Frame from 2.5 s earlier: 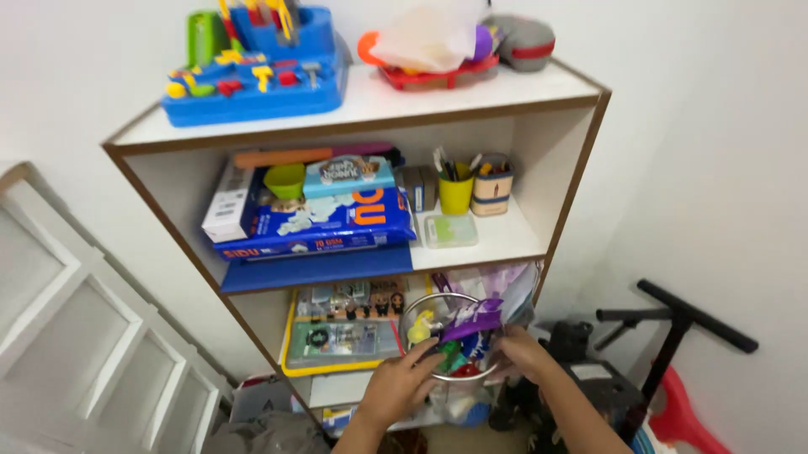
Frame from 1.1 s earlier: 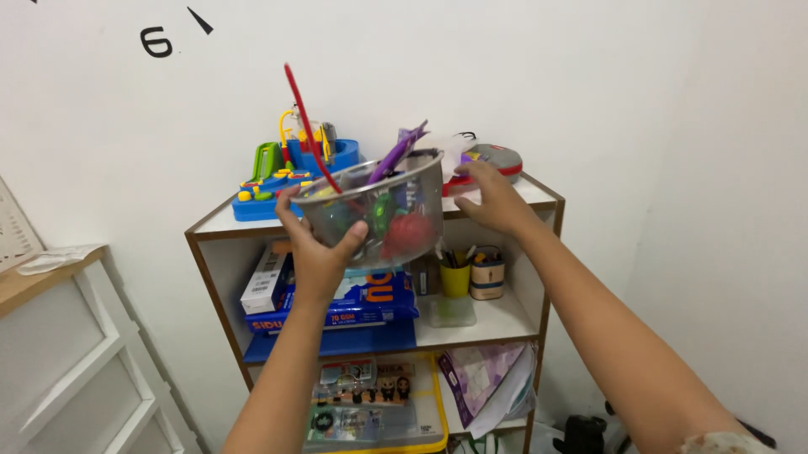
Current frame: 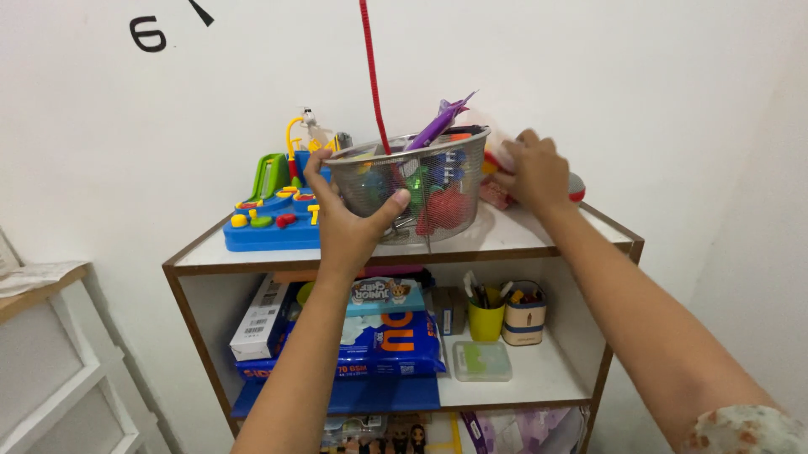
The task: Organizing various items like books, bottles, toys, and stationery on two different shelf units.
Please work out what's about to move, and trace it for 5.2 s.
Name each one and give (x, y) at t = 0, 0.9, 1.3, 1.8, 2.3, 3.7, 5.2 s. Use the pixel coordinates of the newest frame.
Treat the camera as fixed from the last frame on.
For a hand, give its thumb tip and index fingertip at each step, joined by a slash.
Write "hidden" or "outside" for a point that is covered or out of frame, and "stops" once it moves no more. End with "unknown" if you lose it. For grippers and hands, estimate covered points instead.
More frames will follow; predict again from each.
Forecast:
metal mesh basket of toys: (410, 189) (436, 201) (440, 207) (441, 203) (434, 202) (451, 213) (451, 213)
red tray with white plastic bag: (495, 158) (440, 129) (436, 147) (436, 151) (455, 170) stops
grey case with red zipper: (572, 188) (572, 188) (572, 188) (572, 188) (526, 202) (539, 219) (539, 219)
yellow pen cup: (485, 319) (485, 319) (485, 319) (485, 319) (485, 319) (483, 335) (511, 410)
bunch of markers: (485, 293) (485, 293) (485, 293) (485, 293) (485, 293) (485, 293) (533, 364)
left hand: (403, 195)/(330, 149) (442, 218)/(366, 171) (437, 216)/(389, 165) (430, 212)/(377, 169) (424, 215)/(369, 169) (407, 391)/(407, 363) (551, 445)/(504, 376)
right hand: (498, 178)/(502, 149) (472, 147)/(475, 109) (461, 182)/(450, 135) (461, 132)/(452, 115) (507, 221)/(530, 185) (488, 339)/(494, 326) (515, 342)/(518, 327)

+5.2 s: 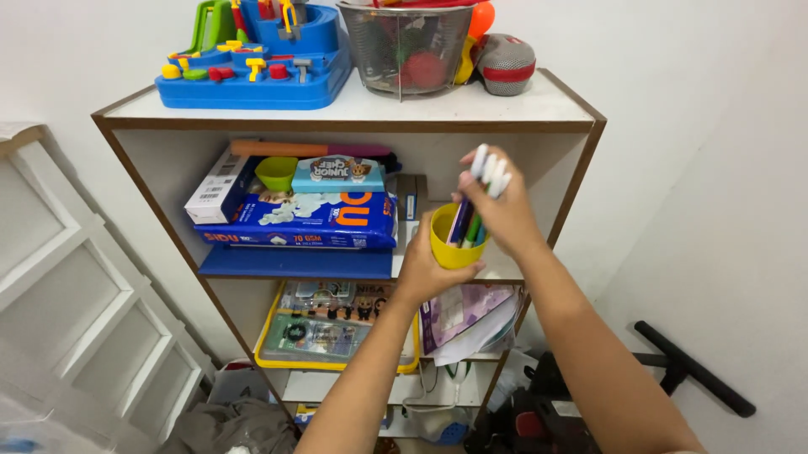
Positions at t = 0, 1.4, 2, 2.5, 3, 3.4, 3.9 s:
yellow pen cup: (454, 242) (463, 206) (450, 202) (459, 206) (454, 201) stops
bunch of markers: (476, 199) (475, 177) (448, 175) (462, 182) (458, 176) (457, 171) (454, 169)
left hand: (481, 264)/(450, 211) (450, 254)/(433, 219) (446, 271)/(449, 237) (449, 266)/(450, 241) (451, 267)/(449, 241) (449, 269)/(451, 241) (455, 263)/(451, 234)
right hand: (461, 177)/(466, 164) (451, 205)/(478, 181) (440, 202)/(465, 175) (462, 220)/(484, 199) (450, 207)/(479, 182) (456, 200)/(483, 173) (462, 241)/(489, 236)

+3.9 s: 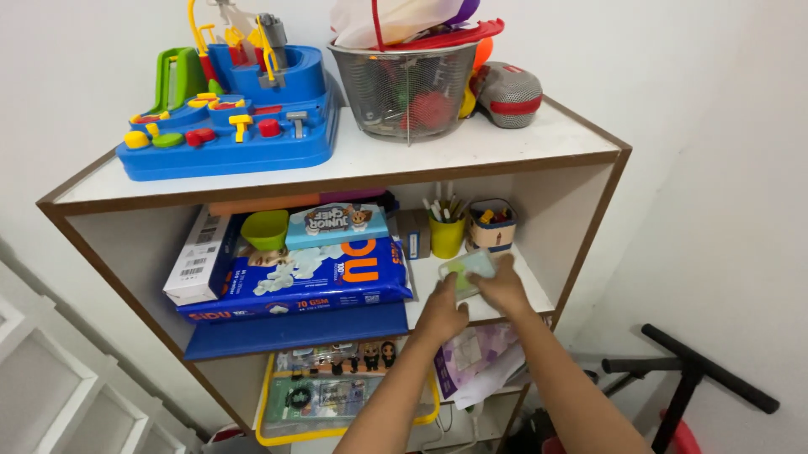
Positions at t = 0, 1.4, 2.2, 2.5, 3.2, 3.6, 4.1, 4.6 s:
small clear plastic box: (466, 274) (529, 240) stops
light blue Junior Chef box: (336, 223) (336, 223) (336, 223) (336, 223) (336, 223) (336, 223) (316, 239) (307, 257)
small lime green bowl: (265, 230) (265, 230) (265, 230) (265, 230) (232, 242) (193, 263) (149, 286) (149, 286)
left hand: (462, 306)/(452, 273) (436, 317)/(441, 314) (287, 336)/(248, 320) (257, 296)/(209, 266) (215, 272)/(207, 244) (219, 275)/(203, 241) (218, 285)/(228, 280) (244, 277)/(233, 260)
right hand: (465, 279)/(491, 268) (464, 280)/(461, 256) (378, 327)/(385, 322) (348, 266)/(354, 228) (270, 257)/(276, 223) (258, 260)/(253, 253) (311, 266)/(323, 207) (329, 284)/(322, 231)

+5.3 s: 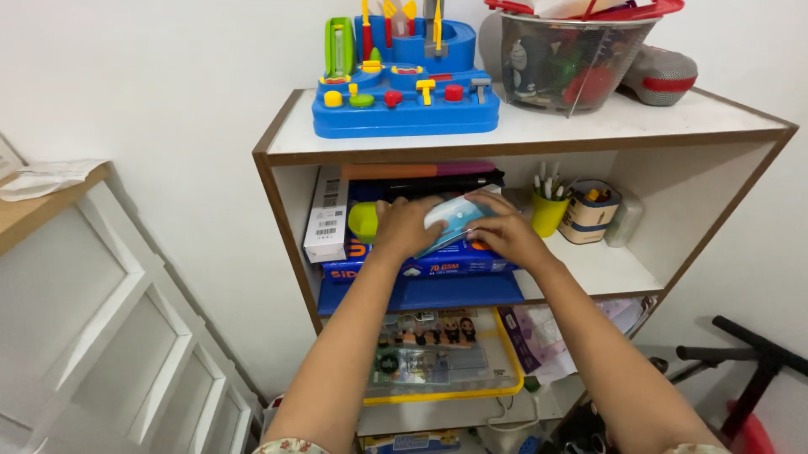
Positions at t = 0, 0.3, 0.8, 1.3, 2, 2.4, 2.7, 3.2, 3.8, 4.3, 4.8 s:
light blue Junior Chef box: (452, 223) (452, 222) (457, 219) (457, 220) (457, 221) (458, 213) (460, 228) (441, 203) stops
left hand: (446, 225)/(438, 210) (445, 228)/(449, 209) (452, 238)/(456, 217) (457, 232)/(456, 216) (451, 227)/(454, 214) (451, 209)/(443, 205) (450, 211)/(440, 198) (403, 236)/(407, 213) (410, 235)/(403, 203) (428, 286)/(419, 250) (492, 348)/(482, 313)
right hand: (472, 240)/(465, 231) (462, 230)/(467, 222) (464, 228)/(474, 222) (468, 226)/(473, 221) (467, 224)/(460, 204) (467, 212)/(493, 179) (459, 258)/(460, 201) (451, 218)/(464, 185) (463, 242)/(484, 205) (509, 300)/(522, 256) (586, 362)/(591, 320)

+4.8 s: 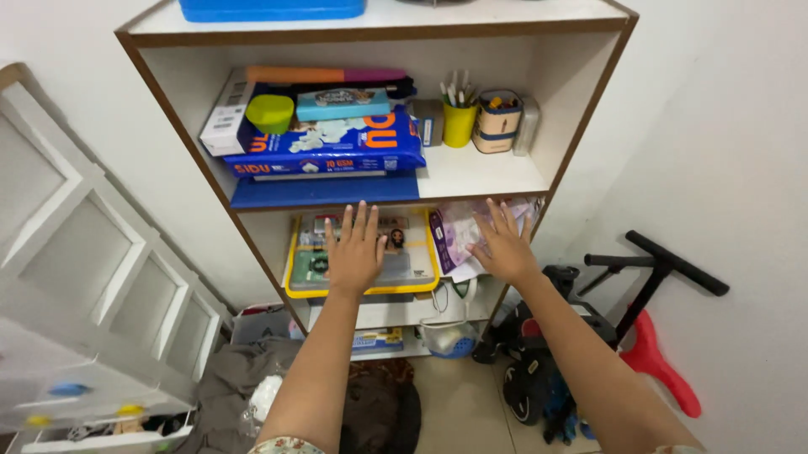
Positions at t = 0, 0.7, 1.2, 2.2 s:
purple packet with papers: (473, 236) (487, 232) (489, 238) (498, 241)
left hand: (382, 239)/(372, 208) (425, 277)/(426, 266) (425, 281)/(428, 268) (415, 287)/(415, 276)
right hand: (466, 250)/(475, 215) (509, 254)/(517, 230) (499, 243)/(520, 241) (491, 274)/(497, 278)

